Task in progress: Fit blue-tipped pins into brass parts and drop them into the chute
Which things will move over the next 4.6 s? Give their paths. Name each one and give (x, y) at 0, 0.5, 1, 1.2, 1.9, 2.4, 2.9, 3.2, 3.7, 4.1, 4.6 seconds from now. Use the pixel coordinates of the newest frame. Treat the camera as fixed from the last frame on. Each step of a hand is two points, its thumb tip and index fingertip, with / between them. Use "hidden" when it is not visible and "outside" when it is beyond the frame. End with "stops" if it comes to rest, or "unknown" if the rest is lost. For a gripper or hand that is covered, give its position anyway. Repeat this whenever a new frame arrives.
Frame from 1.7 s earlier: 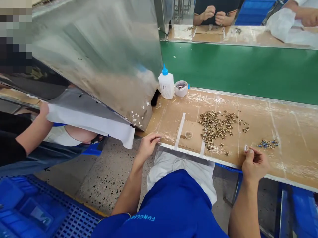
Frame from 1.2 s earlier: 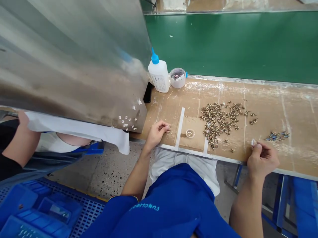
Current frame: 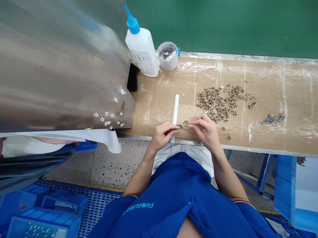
thin wooden glue pick: (187, 124) (185, 125) (187, 124) (190, 125) (184, 129) (182, 131) (181, 129) (190, 124) (187, 124) stops
blue-tipped pin: (178, 128) (179, 130) (181, 131) (181, 131) (181, 131) (179, 133) (177, 131) (177, 131) (179, 131) (179, 131) (187, 139)
small brass part: hidden hidden hidden hidden hidden hidden hidden hidden hidden (218, 101) (191, 136)
left hand: (177, 130)/(180, 130) (179, 131)/(180, 131) (182, 132)/(182, 134) (182, 132)/(182, 134) (182, 132)/(182, 134) (181, 133)/(181, 133) (179, 132)/(180, 132) (178, 133)/(179, 132) (179, 132)/(179, 133) (180, 131)/(179, 133) (188, 138)/(184, 140)
right hand: (188, 124)/(187, 126) (185, 122)/(185, 126) (191, 120)/(191, 125) (195, 123)/(194, 126) (187, 126)/(187, 129) (185, 129)/(185, 133) (187, 127)/(187, 131) (194, 123)/(193, 126) (219, 105)/(214, 106) (218, 103)/(216, 103) (190, 136)/(190, 135)

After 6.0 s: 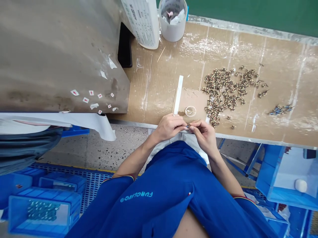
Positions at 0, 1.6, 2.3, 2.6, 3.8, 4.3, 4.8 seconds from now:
blue-tipped pin: (186, 127) (268, 112) hidden hidden hidden hidden hidden
small brass part: (189, 126) (272, 112) hidden hidden hidden hidden hidden
right hand: (188, 126)/(188, 128) (273, 115)/(272, 113) (278, 119)/(274, 118) (275, 120)/(274, 121) (202, 118)/(205, 110) (189, 110)/(186, 112) (190, 110)/(187, 113)

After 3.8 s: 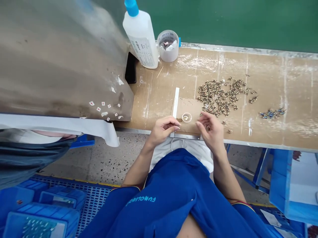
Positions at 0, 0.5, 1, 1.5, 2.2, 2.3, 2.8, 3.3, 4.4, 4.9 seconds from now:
thin wooden glue pick: (187, 118) (184, 118) (183, 118) (188, 118) (185, 124) (185, 124) (184, 124) (188, 119) (186, 118) (185, 122)
right hand: (197, 123)/(200, 116) (185, 116)/(183, 118) (186, 116)/(184, 119) (191, 115)/(189, 117) (188, 121)/(186, 123) (188, 121)/(186, 123) (187, 122)/(185, 125) (191, 120)/(188, 121) (191, 115)/(187, 117) (190, 118)/(186, 121)

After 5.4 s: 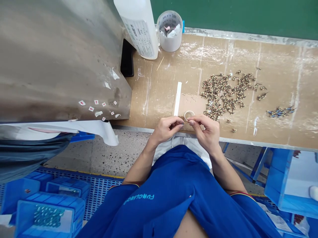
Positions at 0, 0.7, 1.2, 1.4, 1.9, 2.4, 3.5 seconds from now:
thin wooden glue pick: (186, 122) (189, 116) stops
blue-tipped pin: (183, 124) (182, 123) (184, 126) (189, 130) (197, 129) (194, 129) (194, 132)
small brass part: hidden hidden (229, 114) (235, 111) (201, 127) (196, 129) (197, 132)
left hand: (183, 125)/(183, 126) (182, 124)/(181, 125) (184, 127)/(184, 128) (189, 130)/(188, 132) (196, 130)/(194, 134) (192, 129)/(191, 133) (191, 130)/(189, 137)
right hand: (189, 120)/(184, 123) (224, 110)/(218, 109) (229, 113)/(229, 115) (233, 113)/(233, 114) (201, 128)/(200, 128) (197, 131)/(196, 134) (196, 133)/(199, 138)

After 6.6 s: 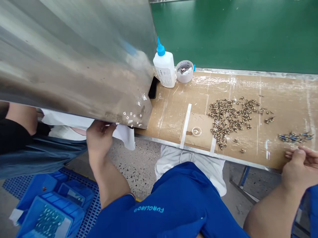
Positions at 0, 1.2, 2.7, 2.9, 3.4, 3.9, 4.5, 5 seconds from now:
left hand: (117, 122)/(115, 123) (192, 140)/(191, 139) (192, 140)/(193, 142) stops
right hand: (304, 147)/(299, 149) (200, 130)/(199, 130) (199, 134)/(198, 136) (198, 135)/(197, 137) (207, 133)/(205, 130) (238, 139)/(235, 139) (234, 138)/(233, 137) (206, 132)/(205, 130)

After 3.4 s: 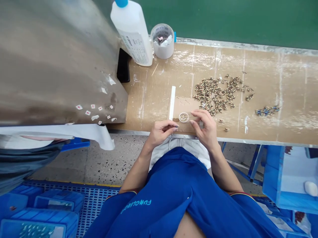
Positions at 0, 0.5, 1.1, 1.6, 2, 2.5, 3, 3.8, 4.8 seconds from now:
thin wooden glue pick: (184, 118) (184, 118) (184, 118) (184, 118) (181, 118) (188, 117) (184, 126) (183, 125) (184, 117)
small brass part: (221, 121) (221, 119) (221, 118) hidden hidden hidden hidden hidden (219, 114)
right hand: (194, 118)/(192, 115) (223, 120)/(220, 120) (220, 120)/(218, 119) (193, 118)/(192, 115) (183, 116)/(181, 119) (190, 115)/(189, 119) (187, 121)/(186, 124) (187, 122)/(186, 124) (221, 116)/(218, 117)

